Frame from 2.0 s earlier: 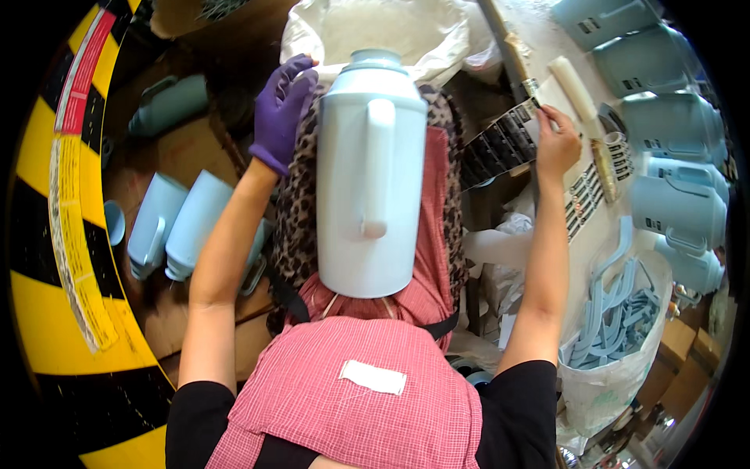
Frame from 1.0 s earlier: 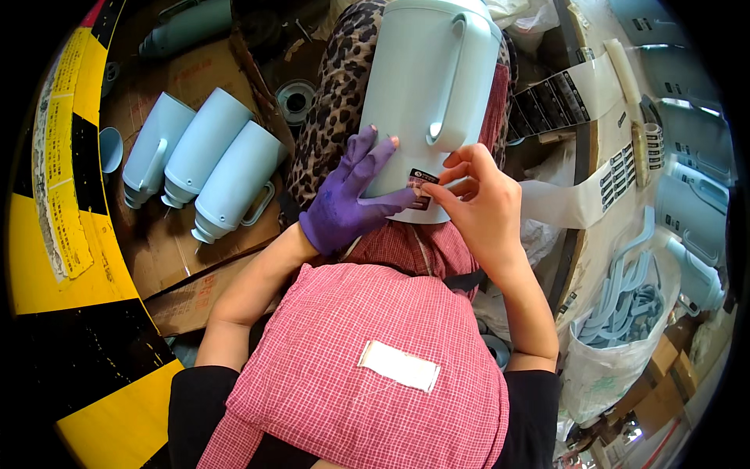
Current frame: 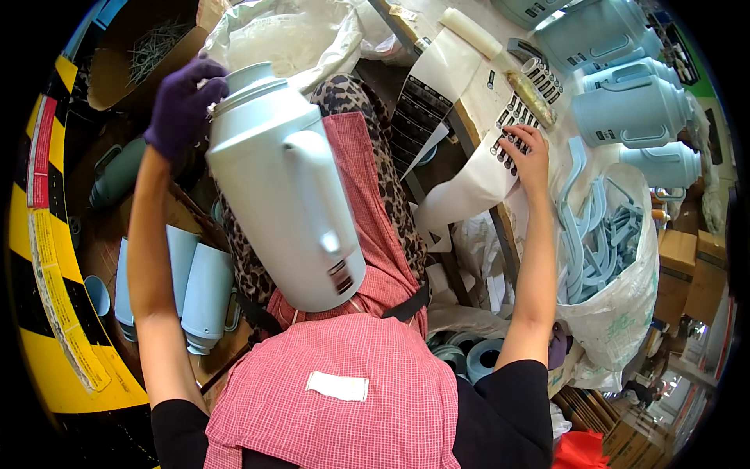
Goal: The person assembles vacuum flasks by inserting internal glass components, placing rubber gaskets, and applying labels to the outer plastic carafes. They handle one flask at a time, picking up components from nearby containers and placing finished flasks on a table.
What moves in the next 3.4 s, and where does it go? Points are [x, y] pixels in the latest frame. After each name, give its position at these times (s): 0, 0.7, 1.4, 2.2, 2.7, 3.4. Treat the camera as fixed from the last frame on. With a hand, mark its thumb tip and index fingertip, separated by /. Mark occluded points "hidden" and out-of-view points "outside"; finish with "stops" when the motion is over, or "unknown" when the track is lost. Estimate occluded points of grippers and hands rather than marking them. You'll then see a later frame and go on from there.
light blue flask shell: [287, 193] [296, 178] [291, 182] [300, 180] [308, 182] [270, 78]
narrow black brand sticker: hidden [495, 170] [285, 123] [291, 124] [290, 108] [152, 82]
left hand: [224, 82]/[230, 77] [276, 52]/[267, 35] [268, 119]/[256, 125] [256, 112]/[234, 117] [268, 47]/[277, 27] [168, 87]/[173, 66]
right hand: [501, 142]/[507, 130] [492, 176]/[497, 172] [298, 121]/[305, 120] [327, 116]/[336, 93] [446, 366]/[443, 349] [439, 387]/[444, 366]

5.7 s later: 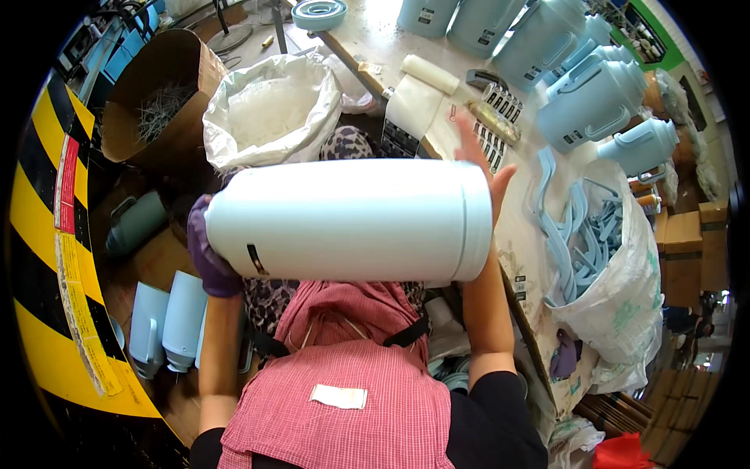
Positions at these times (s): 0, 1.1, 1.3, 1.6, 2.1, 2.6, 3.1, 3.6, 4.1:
light blue flask shell: [349, 220] [320, 225] [305, 223] [344, 223] [255, 280] [320, 311] [326, 302] [311, 151] [616, 150]
round light blue base cap: [473, 220] [375, 263] [370, 255] [355, 199] hidden hidden hidden [337, 293] [548, 140]
light blue U-shaped carry handle: hidden hidden [574, 198] [595, 105] [282, 107] [261, 180] [266, 175] [306, 178] [619, 125]
left hand: [210, 220]/[215, 202] [241, 224]/[204, 119] [171, 217]/[148, 140] [253, 336]/[158, 268] [305, 353]/[195, 283] [244, 289]/[248, 262] [238, 273]/[247, 249] [177, 190]/[182, 129] [238, 246]/[236, 230]
right hand: [514, 171]/[465, 117] [559, 174]/[554, 166] [602, 189]/[599, 177] [614, 187]/[637, 179] [355, 170]/[368, 123] [363, 214]/[374, 161] [376, 211]/[373, 166] [325, 151]/[307, 149] [599, 183]/[607, 189]

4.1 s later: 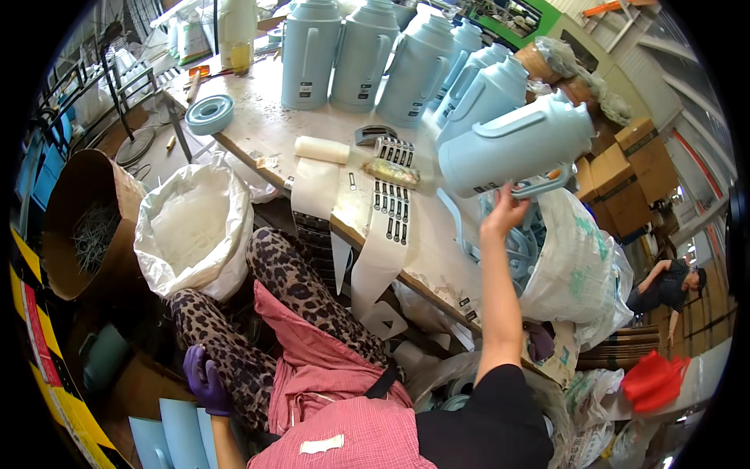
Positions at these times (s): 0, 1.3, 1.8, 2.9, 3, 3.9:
light blue flask shell: [516, 147] [493, 134] stops
light blue flask shell: hidden [173, 377] [223, 374] [42, 203] [42, 207] [259, 353]
rectangular black and pink label: [486, 188] [472, 167] stops
thin plastic sprue: hidden hidden [152, 383] [41, 211] hidden hidden
left hand: [208, 361]/[201, 347] [209, 417]/[204, 414] [188, 427]/[142, 345] [62, 238]/[31, 219] [60, 247]/[28, 234] [235, 400]/[191, 357]
right hand: [508, 185]/[518, 186] [217, 393]/[197, 394] [319, 340]/[314, 319] [160, 267]/[143, 247] [185, 251]/[174, 247] [208, 254]/[204, 258]

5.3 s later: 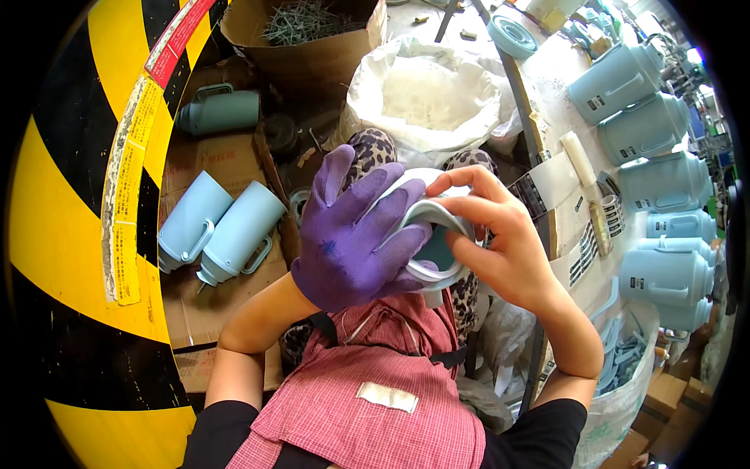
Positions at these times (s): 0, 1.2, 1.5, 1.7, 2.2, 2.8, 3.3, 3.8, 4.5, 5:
light blue flask shell: [429, 232] [431, 219] [402, 206] [403, 231] [405, 231] [405, 231] [387, 227] [392, 217] [410, 218] [407, 216]
rectangular black and pink label: hidden hidden hidden hidden hidden hidden hidden [579, 173] [422, 293] [410, 285]
roll of rectangular labels: [545, 185] [545, 185] [545, 185] [535, 184] [541, 195] [559, 191] [547, 188] [539, 193] stops
translucent white rubber gasket: [438, 216] [443, 231] hidden hidden hidden hidden hidden hidden hidden hidden
left hand: [435, 267]/[414, 230] [445, 274]/[427, 248] [430, 163]/[417, 137] [439, 127]/[428, 118] [523, 196]/[514, 197] [556, 197]/[544, 205] [424, 115]/[416, 106] [408, 110]/[405, 107] [401, 309]/[407, 261] [396, 302]/[414, 282]
right hand: [458, 235]/[433, 207] [451, 263]/[449, 250] [563, 186]/[556, 163] [572, 151]/[577, 140] [565, 168]/[572, 152] [573, 140]/[579, 133] [568, 184]/[587, 168] [582, 178]/[584, 174] [435, 288]/[443, 263] [433, 269]/[455, 239]

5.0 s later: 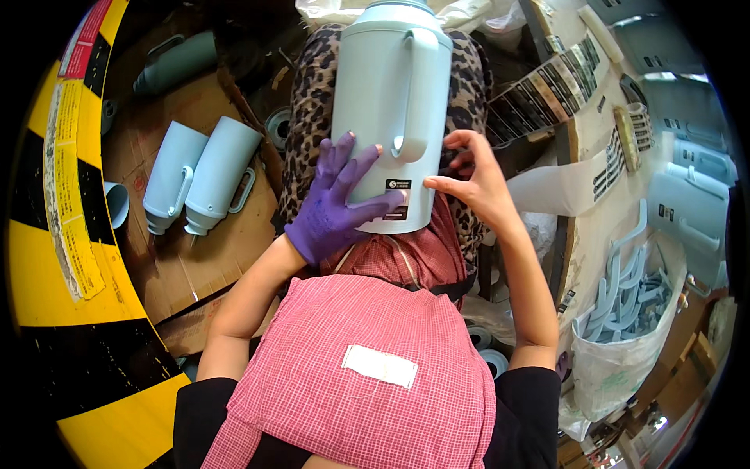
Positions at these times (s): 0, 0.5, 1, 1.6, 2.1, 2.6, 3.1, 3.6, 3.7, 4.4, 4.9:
light blue flask shell: [390, 117] [380, 115] [387, 130] [381, 125] [393, 119] [393, 119] [393, 119] [391, 123] [389, 122] [388, 126] [347, 99]
rectangular black and pink label: [396, 199] [375, 192] hidden hidden hidden hidden hidden hidden hidden hidden hidden
narrow black brand sticker: hidden hidden hidden hidden hidden [595, 180] [400, 95] [405, 67] [405, 66] [384, 65] [333, 35]
left hand: [382, 221]/[398, 196] [340, 0]/outside outside outside [315, 61]/[322, 43] [300, 90]/[308, 76] [385, 98]/[385, 74] [385, 57]/[365, 57] [384, 57]/[364, 56] [376, 55]/[362, 14] outside
right hand: [424, 177]/[449, 139] [601, 169]/[608, 160] [589, 170]/[595, 160] [593, 168]/[597, 163] [593, 172]/[599, 162] [587, 185]/[592, 183] [425, 93]/[432, 89] [421, 64]/[428, 69] [420, 64]/[428, 68] [461, 113]/[468, 92] [501, 370]/[505, 372]

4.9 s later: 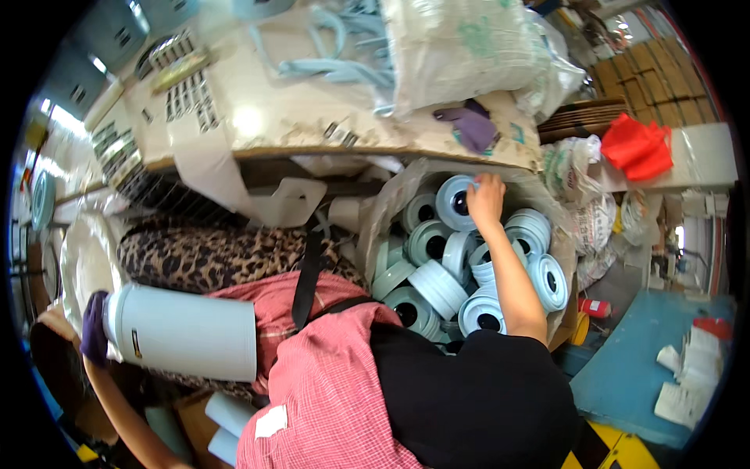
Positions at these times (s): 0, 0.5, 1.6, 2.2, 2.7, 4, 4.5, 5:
light blue flask shell: [182, 332] [150, 289] [152, 350] [163, 310] [196, 310] [161, 382] [192, 390] [184, 405]
narrow black brand sticker: [136, 342] [106, 374] hidden [159, 403] [175, 394] [184, 426] hidden hidden
round light blue base cap: [459, 202] [404, 204] [191, 191] [190, 212] [215, 234] [198, 315] hidden hidden
light blue U-shaped carry handle: hidden hidden hidden hidden hidden [293, 5] [30, 202] [74, 338]
left hand: [102, 302]/[106, 291] [106, 359]/[99, 349] outside/[125, 466] [139, 406]/[131, 395] [147, 397]/[146, 379] [132, 462]/[115, 448] [233, 418]/[180, 455] [216, 441]/outside
right hand: [465, 186]/[471, 179] [418, 181]/[405, 162] [203, 158]/[184, 176] [180, 116]/[132, 114] [179, 140]/[129, 154] outside [98, 215]/[92, 136] [121, 310]/[93, 270]

